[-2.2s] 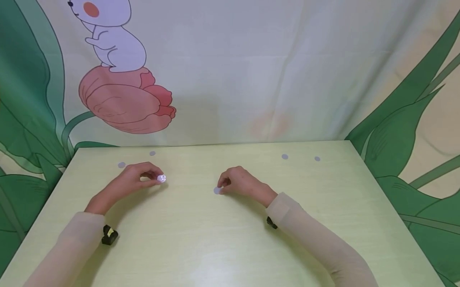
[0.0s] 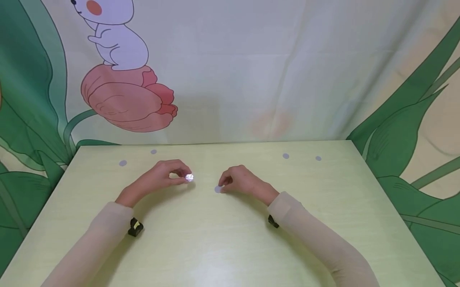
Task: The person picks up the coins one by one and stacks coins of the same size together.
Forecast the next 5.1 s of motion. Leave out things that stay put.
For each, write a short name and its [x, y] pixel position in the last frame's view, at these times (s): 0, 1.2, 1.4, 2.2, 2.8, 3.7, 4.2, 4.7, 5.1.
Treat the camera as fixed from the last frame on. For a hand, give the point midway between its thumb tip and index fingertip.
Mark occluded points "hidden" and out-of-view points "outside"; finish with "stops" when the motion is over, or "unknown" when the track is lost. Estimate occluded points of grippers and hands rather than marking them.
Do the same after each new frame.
large silver coin: [189, 178] [201, 183] [203, 185] [211, 186] [215, 186] [218, 187] stops
left hand: [189, 175] [198, 181] [201, 182] [208, 183] [212, 183] stops
right hand: [217, 184] [217, 185] [216, 185] [217, 184] [218, 184] [221, 183] [231, 176] [254, 161] [266, 153]

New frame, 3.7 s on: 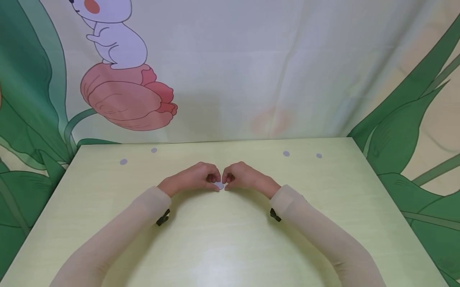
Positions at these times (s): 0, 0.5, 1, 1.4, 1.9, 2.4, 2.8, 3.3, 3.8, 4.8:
right hand: [221, 181] [232, 174] [255, 159] [267, 152] [273, 148] [281, 145] [279, 147] [276, 152] stops

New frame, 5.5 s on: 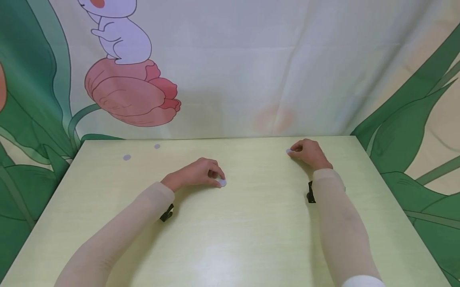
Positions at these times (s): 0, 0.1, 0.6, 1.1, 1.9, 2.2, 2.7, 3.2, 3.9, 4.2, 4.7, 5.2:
medium silver coin: [289, 151] [289, 151] [290, 151] [289, 151] [288, 153] [287, 154] [284, 154] [281, 155] [280, 154] [278, 155] [272, 159] [269, 159]
right hand: [278, 151] [278, 151] [279, 151] [278, 151] [277, 153] [277, 153] [273, 154] [272, 155] [270, 155] [268, 156] [264, 158] [261, 159]

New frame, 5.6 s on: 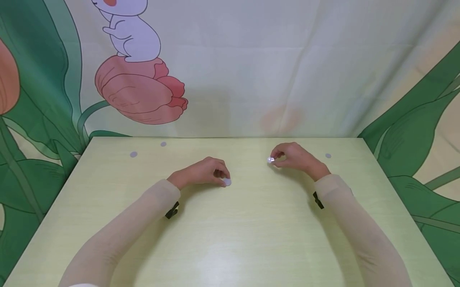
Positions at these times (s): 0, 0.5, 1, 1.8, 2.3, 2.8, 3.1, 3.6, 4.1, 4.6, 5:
medium silver coin: [271, 160] [267, 162] [264, 164] [260, 168] [257, 170] [249, 178] stops
right hand: [263, 160] [260, 162] [256, 164] [253, 166] [250, 169] [243, 175] stops

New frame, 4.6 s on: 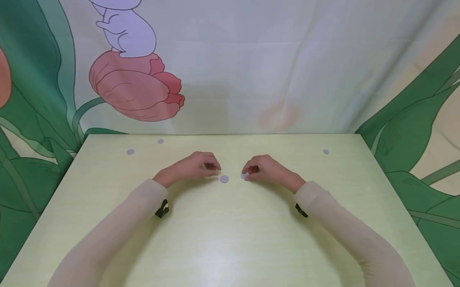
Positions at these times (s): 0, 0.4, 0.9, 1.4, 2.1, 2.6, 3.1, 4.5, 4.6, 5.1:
left hand: [215, 170] [196, 162] [167, 154] [142, 151] [135, 151] [135, 151] [137, 150] stops

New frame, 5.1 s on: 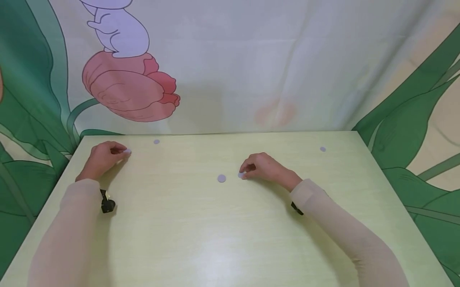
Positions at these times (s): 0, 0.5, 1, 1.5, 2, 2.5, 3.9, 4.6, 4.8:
medium silver coin: [127, 151] [126, 151] [127, 150] [131, 149] [134, 150] [140, 149] [145, 152] [150, 153] [151, 153]
left hand: [135, 151] [134, 150] [135, 149] [138, 149] [142, 149] [146, 150] [151, 152] [155, 153] [156, 153]

